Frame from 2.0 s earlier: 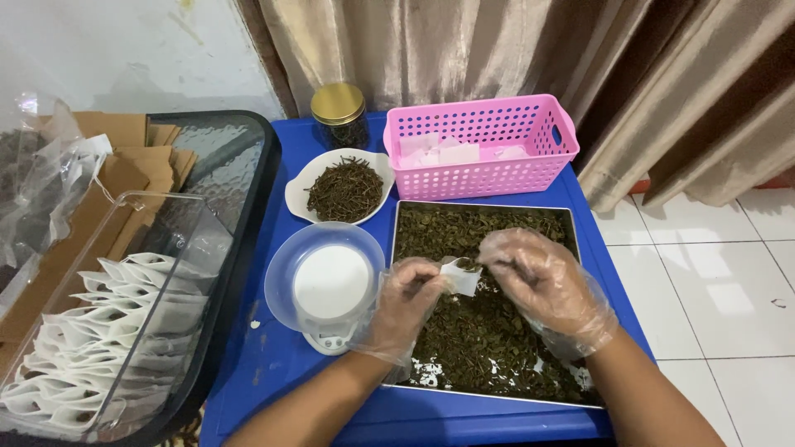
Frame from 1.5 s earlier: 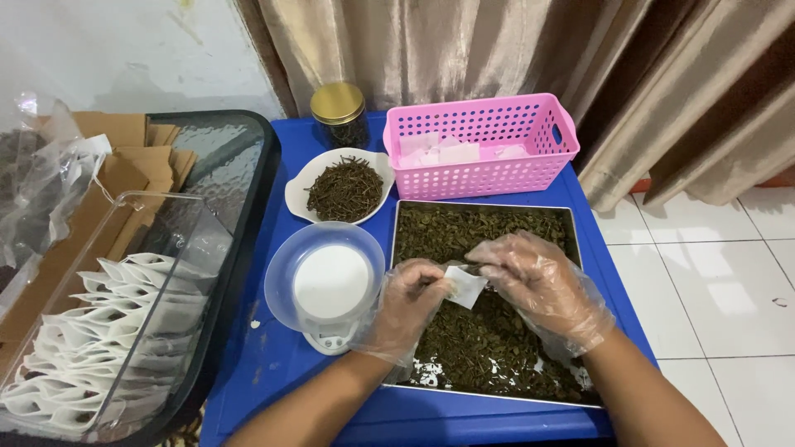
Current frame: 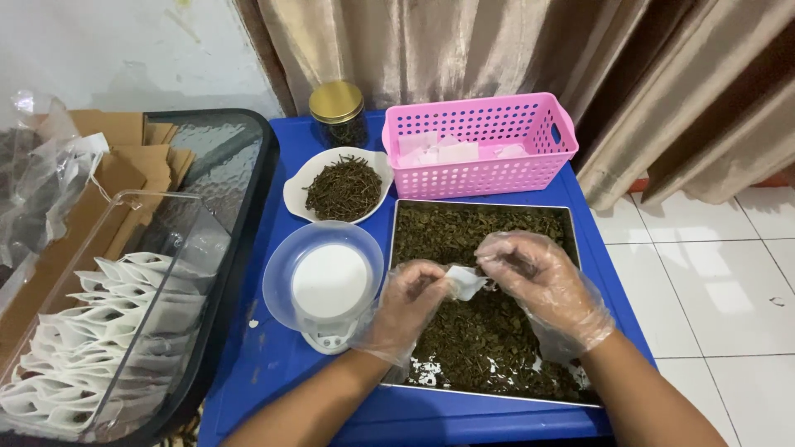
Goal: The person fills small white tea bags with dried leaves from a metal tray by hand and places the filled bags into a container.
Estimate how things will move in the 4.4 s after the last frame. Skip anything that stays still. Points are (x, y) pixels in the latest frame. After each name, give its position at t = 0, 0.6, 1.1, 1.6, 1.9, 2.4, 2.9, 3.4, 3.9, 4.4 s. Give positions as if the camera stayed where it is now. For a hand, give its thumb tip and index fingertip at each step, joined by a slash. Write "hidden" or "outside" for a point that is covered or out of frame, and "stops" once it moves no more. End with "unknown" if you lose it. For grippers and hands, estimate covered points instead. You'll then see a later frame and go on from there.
small white tea bag: (463, 282) (465, 281) (465, 283) (461, 280) (461, 279) (462, 280) (460, 284) (461, 296) (431, 269) (414, 261)
left hand: (450, 285)/(445, 278) (450, 284)/(446, 275) (449, 285)/(446, 276) (456, 284)/(448, 276) (449, 283)/(442, 277) (450, 283)/(443, 276) (452, 285)/(445, 279) (474, 302)/(472, 285) (463, 282)/(459, 289) (444, 272)/(437, 273)
right hand: (483, 267)/(474, 257) (481, 266)/(478, 255) (480, 273)/(472, 262) (483, 280)/(468, 270) (486, 276)/(473, 269) (482, 273)/(473, 269) (467, 292)/(464, 285) (478, 298)/(463, 301) (483, 272)/(472, 234) (479, 272)/(474, 264)

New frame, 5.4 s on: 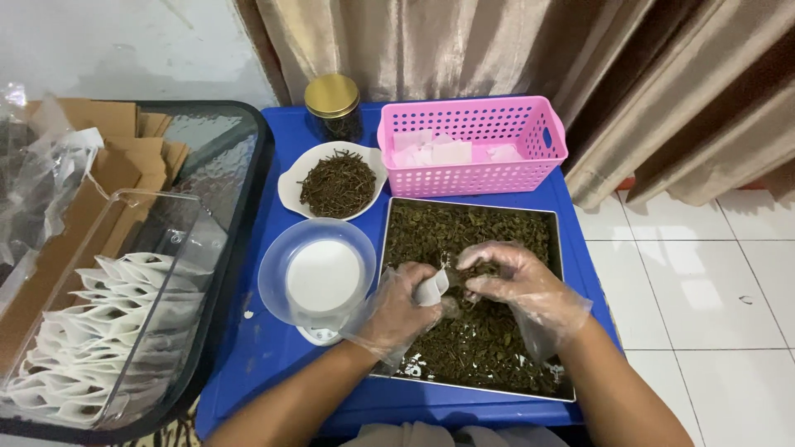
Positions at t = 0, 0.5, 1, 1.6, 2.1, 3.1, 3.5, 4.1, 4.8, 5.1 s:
small white tea bag: (431, 288) (427, 291) (430, 292) (432, 293) (439, 294) (413, 272) (429, 289) (428, 292) (430, 295) (434, 297)
left hand: (442, 304)/(437, 282) (440, 302)/(437, 278) (443, 308)/(441, 284) (451, 303)/(444, 282) (454, 309)/(450, 284) (433, 278)/(432, 266) (447, 301)/(442, 284) (446, 304)/(440, 287) (449, 305)/(444, 285) (451, 307)/(449, 284)
right hand: (468, 286)/(459, 266) (480, 282)/(455, 259) (469, 288)/(449, 265) (468, 280)/(456, 275) (462, 296)/(453, 290) (462, 299)/(446, 287) (480, 281)/(468, 264) (466, 291)/(452, 275) (460, 292)/(449, 283) (457, 289)/(443, 281)

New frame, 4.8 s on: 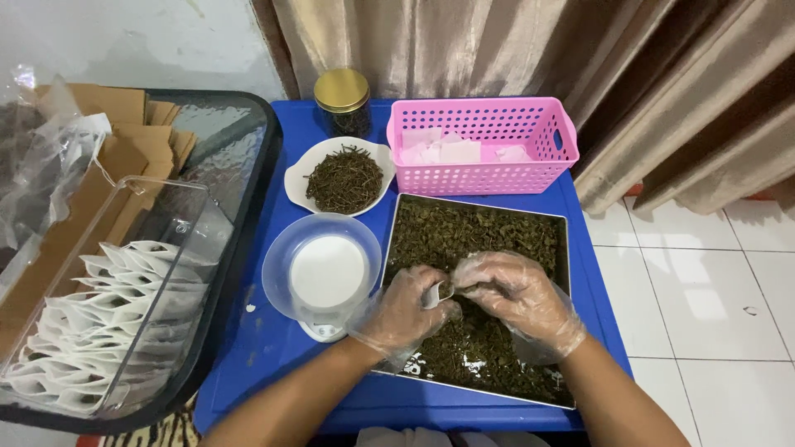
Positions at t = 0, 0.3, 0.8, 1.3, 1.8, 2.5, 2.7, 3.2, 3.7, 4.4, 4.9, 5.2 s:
small white tea bag: (435, 294) (440, 296) (447, 282) (445, 283) (444, 285) (452, 279) (454, 282) (452, 288) (454, 276) (455, 276) (439, 259) (444, 265)
left hand: (454, 304)/(449, 284) (456, 307)/(455, 283) (458, 297)/(452, 282) (457, 298)/(455, 278) (458, 303)/(457, 277) (455, 292)/(455, 286) (456, 293)/(455, 284) (458, 297)/(454, 287) (455, 288)/(456, 285) (462, 297)/(456, 289) (447, 289)/(444, 274) (443, 283)/(444, 274)
right hand: (468, 291)/(457, 282) (464, 289)/(451, 279) (482, 264)/(475, 262) (467, 286)/(461, 275) (460, 301)/(452, 285) (475, 277)/(464, 271) (473, 274)/(462, 273) (457, 294)/(456, 284) (492, 254)/(488, 247) (473, 275)/(468, 272) (469, 297)/(465, 292) (485, 265)/(484, 258)

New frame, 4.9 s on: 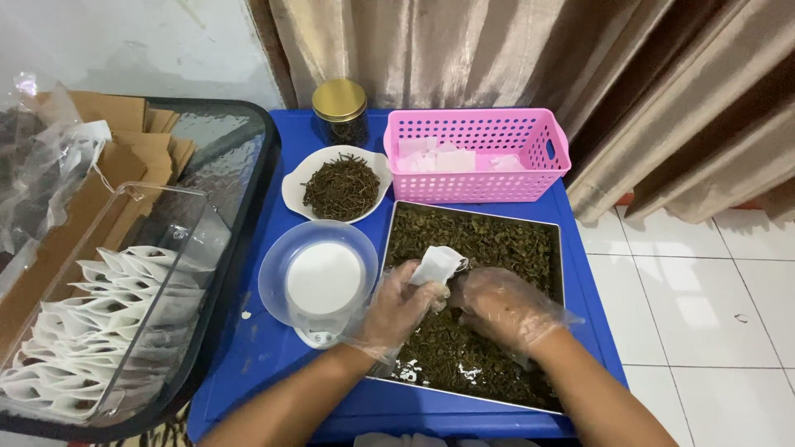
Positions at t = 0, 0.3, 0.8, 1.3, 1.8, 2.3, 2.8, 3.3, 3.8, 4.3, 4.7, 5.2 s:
small white tea bag: (436, 266) (441, 271) (448, 282) (449, 285) (449, 285) (449, 281) (450, 285) (446, 276) (466, 285) (433, 272) (317, 275) (313, 274)
left hand: (444, 295)/(441, 280) (440, 289)/(441, 280) (449, 295)/(447, 284) (451, 298)/(446, 279) (452, 298)/(449, 284) (448, 295)/(446, 282) (449, 298)/(450, 284) (447, 296)/(449, 285) (464, 328)/(464, 328) (465, 411)/(461, 377) (467, 409)/(458, 386) (464, 410)/(453, 390)
right hand: (466, 303)/(461, 298) (481, 271)/(480, 264) (486, 273)/(481, 259) (480, 275)/(475, 258) (481, 272)/(484, 258) (491, 260)/(488, 256) (476, 277)/(466, 267) (481, 268)/(476, 257) (483, 274)/(467, 279) (445, 281)/(443, 267) (332, 260)/(329, 252) (454, 348)/(450, 340)

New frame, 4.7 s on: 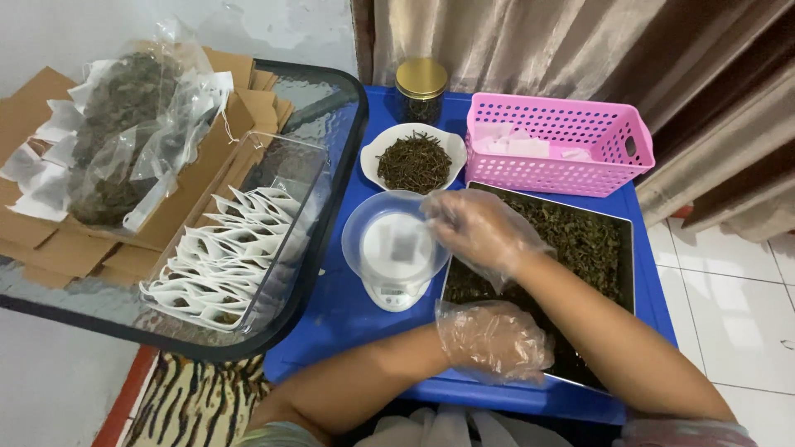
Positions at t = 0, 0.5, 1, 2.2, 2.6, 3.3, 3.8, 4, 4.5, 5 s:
small white tea bag: (402, 241) (393, 241) (393, 241) (393, 241) (393, 241) (393, 241) (393, 241) (393, 241) (387, 246) (243, 136)
left hand: (546, 380)/(533, 360) (545, 380)/(528, 363) (533, 348)/(511, 330) (510, 338)/(523, 322) (527, 328)/(550, 313) (551, 339)/(577, 328) outside/(527, 432) (303, 409)/(282, 374) (229, 336)/(207, 306) (244, 326)/(220, 297)
right hand: (436, 224)/(430, 217) (537, 322)/(528, 316) (530, 332)/(520, 299) (539, 333)/(530, 310) (541, 318)/(553, 271) (555, 329)/(548, 315) (450, 263)/(446, 257) (416, 236)/(408, 237) (389, 247)/(396, 253) (244, 119)/(253, 137)

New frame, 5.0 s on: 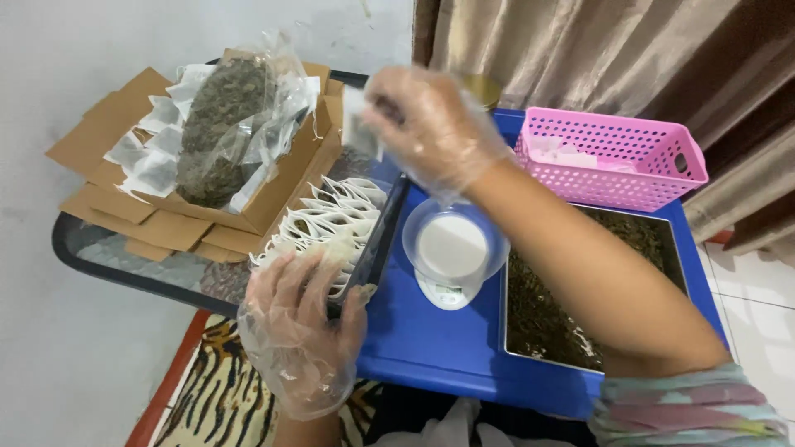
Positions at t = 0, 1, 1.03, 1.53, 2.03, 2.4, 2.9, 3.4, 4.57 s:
left hand: (357, 287)/(336, 261) (356, 284)/(337, 258) (356, 283)/(337, 257) (367, 280)/(337, 259) (370, 280)/(339, 260) (371, 305)/(327, 283) (573, 373)/(562, 372) (584, 380)/(580, 351) (582, 360)/(572, 357)
right hand: (370, 106)/(373, 122) (275, 187)/(338, 211) (274, 188)/(328, 210) (285, 175)/(359, 212) (301, 154)/(352, 193) (460, 179)/(452, 148) (648, 360)/(647, 367) (611, 348)/(613, 336) (619, 336)/(658, 344)

